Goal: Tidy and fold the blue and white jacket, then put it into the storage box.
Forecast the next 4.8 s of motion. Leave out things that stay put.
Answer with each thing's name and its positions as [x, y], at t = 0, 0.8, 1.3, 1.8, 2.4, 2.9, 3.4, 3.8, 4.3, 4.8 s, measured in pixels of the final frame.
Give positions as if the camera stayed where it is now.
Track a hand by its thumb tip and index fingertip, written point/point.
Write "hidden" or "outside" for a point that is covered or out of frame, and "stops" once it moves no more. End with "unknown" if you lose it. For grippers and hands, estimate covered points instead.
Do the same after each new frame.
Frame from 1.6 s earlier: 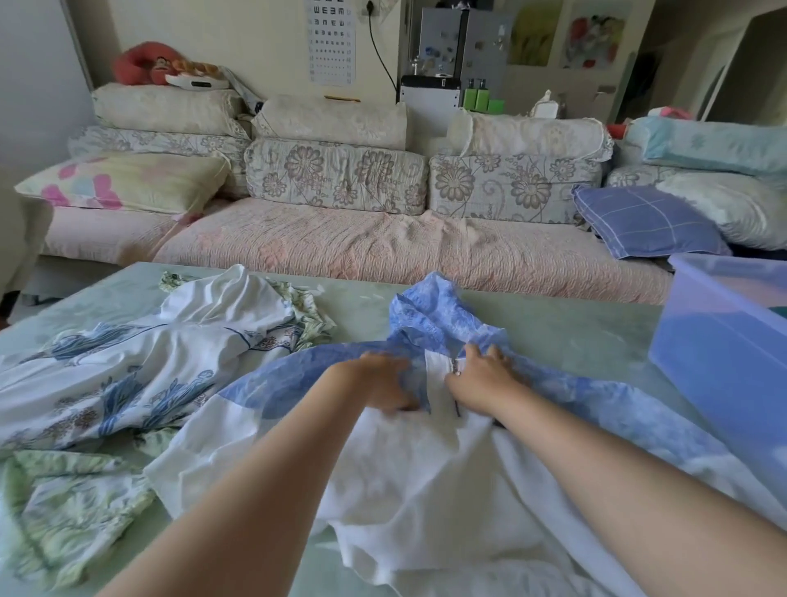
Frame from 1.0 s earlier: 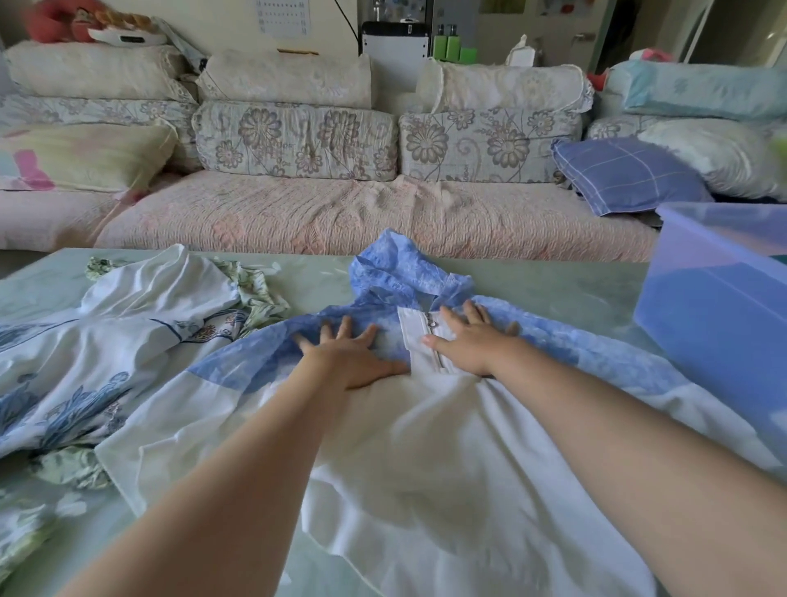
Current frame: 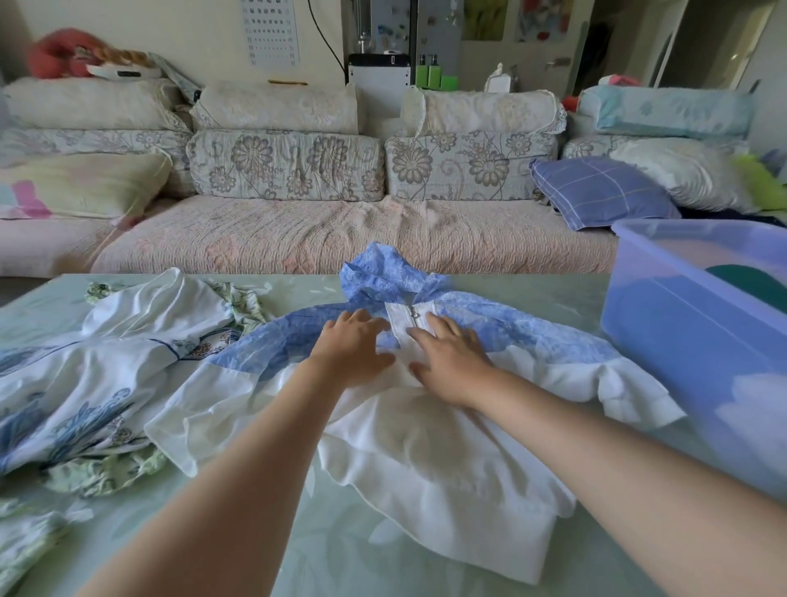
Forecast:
blue and white hooded jacket: [412, 388] [412, 385] [414, 380] [416, 380] [412, 357] [422, 361] [434, 445] [430, 435] [443, 486] [457, 493]
left hand: [393, 353]/[389, 321] [341, 451]/[363, 432] [376, 412]/[363, 395] [297, 375]/[294, 374] [373, 416]/[421, 397] [353, 333]/[358, 341] [382, 530]/[359, 561] [351, 523]/[353, 460] outside outside/[386, 587]
right hand: [410, 362]/[410, 326] [437, 487]/[393, 436] [426, 440]/[436, 359] [522, 376]/[526, 380] [461, 435]/[421, 418] [498, 360]/[502, 369] [498, 501]/[556, 535] [562, 515]/[517, 464] [650, 540]/[610, 596] [577, 583]/[524, 549]

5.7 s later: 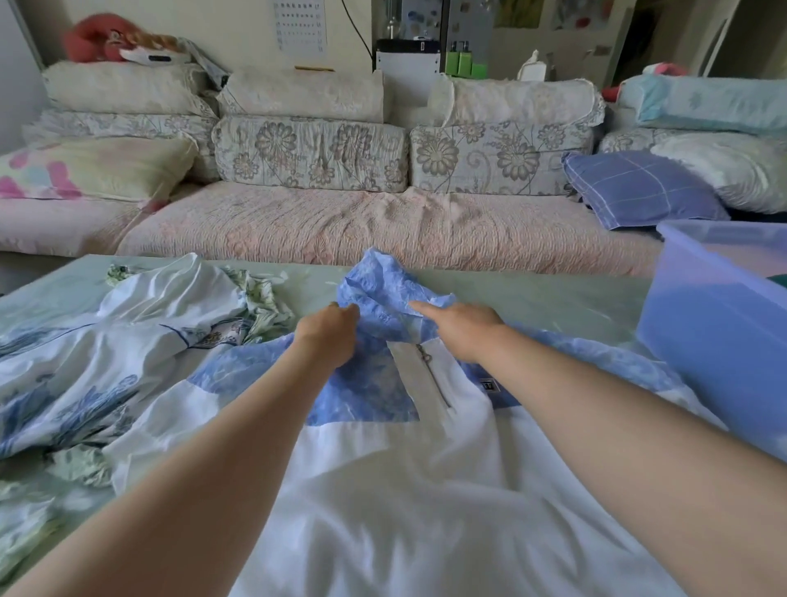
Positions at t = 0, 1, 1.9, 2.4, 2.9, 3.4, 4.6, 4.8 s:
blue and white hooded jacket: [418, 443] [392, 390] [371, 395] [389, 421] [376, 450] [422, 473] [403, 430] [401, 431]
left hand: [346, 336]/[350, 314] [269, 323]/[265, 306] [310, 397]/[304, 348] outside/[343, 517] outside/[241, 574] [425, 557]/[425, 434] [371, 344]/[370, 325] [367, 339]/[366, 325]
right hand: [448, 326]/[414, 302] [356, 349]/[366, 319] [375, 395]/[376, 342] outside/[387, 520] outside/[367, 583] [477, 519]/[482, 417] [405, 292]/[392, 287] [416, 301]/[407, 281]

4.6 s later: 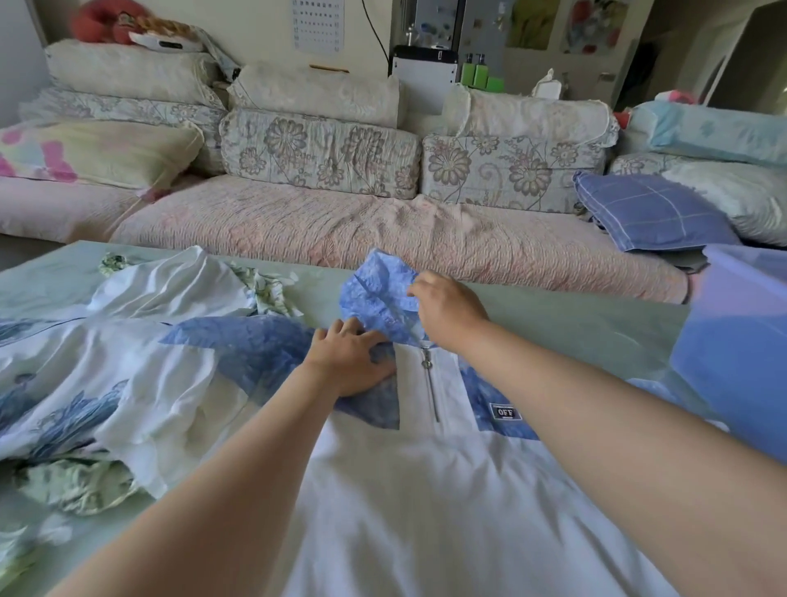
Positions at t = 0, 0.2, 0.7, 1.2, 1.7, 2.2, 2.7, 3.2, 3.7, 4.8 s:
blue and white hooded jacket: [424, 455] [420, 455] [426, 453] [434, 462] [404, 477] [405, 478] [411, 483] [413, 496] [428, 503] [432, 476]
left hand: [393, 358]/[391, 336] [389, 352]/[387, 336] [372, 303]/[363, 247] [375, 323]/[386, 319] [388, 381]/[369, 354] [388, 353]/[351, 362] [368, 426]/[381, 410] [349, 478]/[353, 489] [380, 505]/[388, 390] [428, 420]/[410, 397]
right hand: [432, 302]/[416, 297] [439, 313]/[430, 291] [442, 274]/[449, 286] [472, 401]/[463, 376] [448, 433]/[430, 388] [458, 408]/[450, 402] [483, 426]/[459, 373] [488, 441]/[468, 443] [464, 484]/[468, 367] [426, 398]/[437, 357]

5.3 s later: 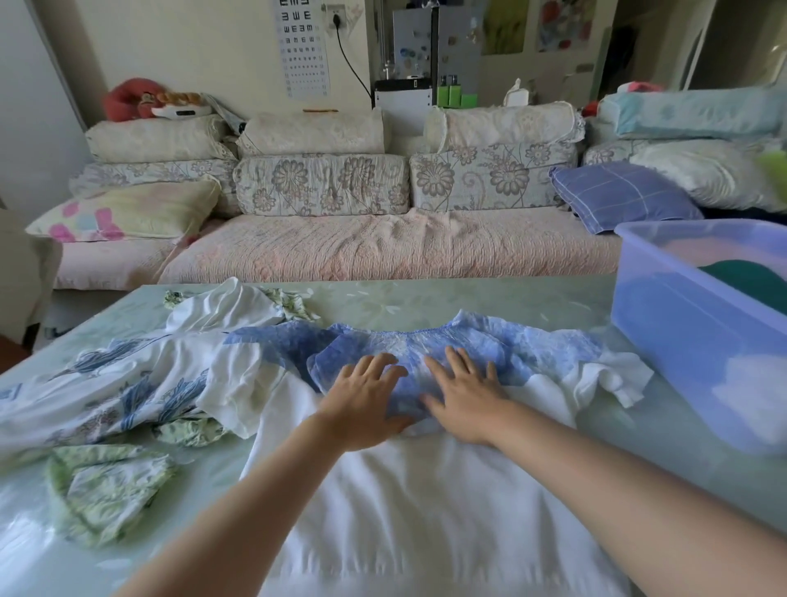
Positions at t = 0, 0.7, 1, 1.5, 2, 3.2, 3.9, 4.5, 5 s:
blue and white hooded jacket: [418, 433] [453, 448] [460, 453] [437, 451] [441, 442] [422, 434] [439, 432] [437, 438] [427, 442]
left hand: [415, 415]/[406, 372] [434, 450]/[428, 407] [441, 468]/[403, 387] [350, 418]/[352, 413] [253, 401]/[239, 377] [211, 319]/[209, 324] [347, 402]/[335, 358] [348, 366]/[326, 341] [354, 372]/[353, 349]
right hand: [419, 393]/[427, 354] [485, 478]/[498, 400] [482, 427]/[503, 394] [400, 414]/[415, 420] [304, 424]/[300, 379] [281, 361]/[283, 347] [389, 346]/[396, 317] [354, 383]/[371, 347] [366, 398]/[376, 360]

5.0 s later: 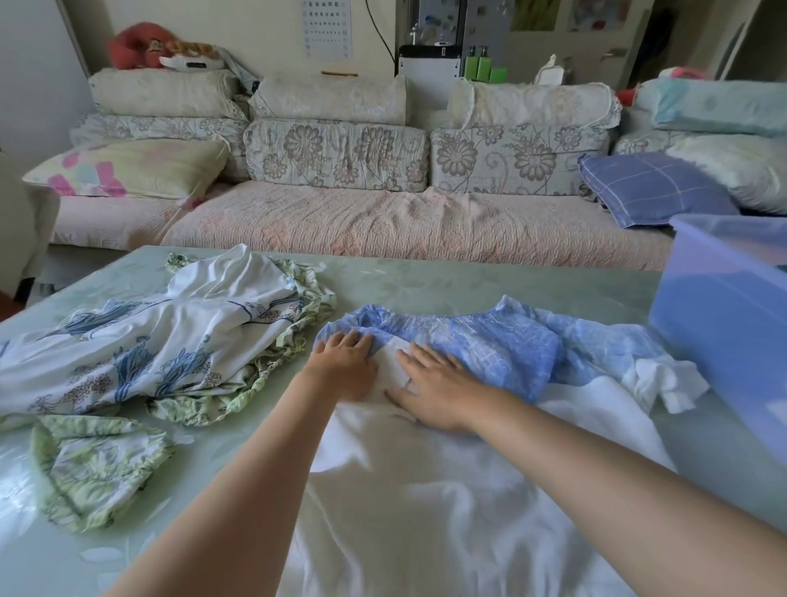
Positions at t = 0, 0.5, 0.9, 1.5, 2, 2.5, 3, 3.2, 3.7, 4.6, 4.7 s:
blue and white hooded jacket: [449, 437] [482, 431] [483, 429] [511, 437] [476, 430] [466, 430] [460, 430] [462, 429] [479, 426] [463, 417] [463, 417]
left hand: [373, 355]/[371, 330] [534, 358]/[531, 338] [597, 400]/[586, 352] [546, 295]/[554, 312] [515, 373]/[508, 356] [470, 343]/[425, 333] [463, 330]/[482, 309] [493, 373]/[481, 344] [476, 381]/[450, 351] [367, 338]/[351, 343] [352, 347]/[330, 334]
right hand: [387, 385]/[398, 344] [589, 360]/[576, 350] [641, 396]/[654, 340] [593, 325]/[575, 304] [546, 375]/[544, 337] [534, 389]/[527, 325] [535, 357]/[538, 324] [497, 363]/[499, 327] [508, 344]/[522, 313] [447, 363]/[425, 344] [439, 344]/[426, 347]

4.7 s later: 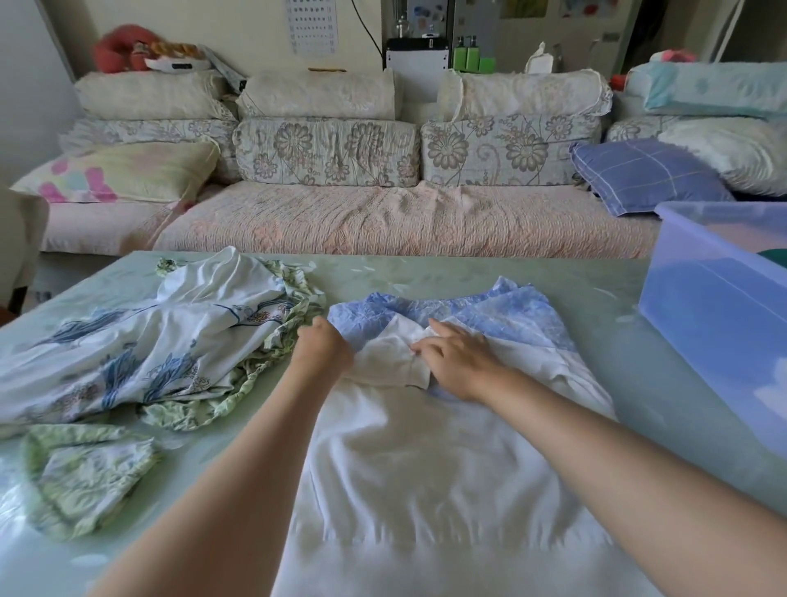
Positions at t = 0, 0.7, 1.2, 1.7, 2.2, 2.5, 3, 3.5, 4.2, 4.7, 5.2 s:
blue and white hooded jacket: [449, 412] [466, 412] [478, 406] [488, 404] [492, 403] [493, 403] [498, 421] [514, 436] [545, 444] [545, 447] [531, 461]
left hand: [338, 347]/[316, 334] [452, 305]/[445, 288] [430, 328]/[440, 308] [443, 343]/[441, 322] [453, 312]/[459, 305] [453, 323]/[444, 305] [428, 362]/[413, 359] [395, 415]/[389, 428] [526, 554]/[528, 500] [481, 540]/[489, 522] [449, 523]/[413, 532]
right hand: [423, 341]/[411, 344] [473, 282]/[457, 285] [493, 327]/[499, 285] [491, 354]/[472, 311] [496, 319]/[474, 289] [483, 353]/[480, 320] [477, 376]/[459, 357] [455, 517]/[439, 467] [578, 468]/[571, 434] [561, 514]/[522, 449] [492, 417]/[451, 398]

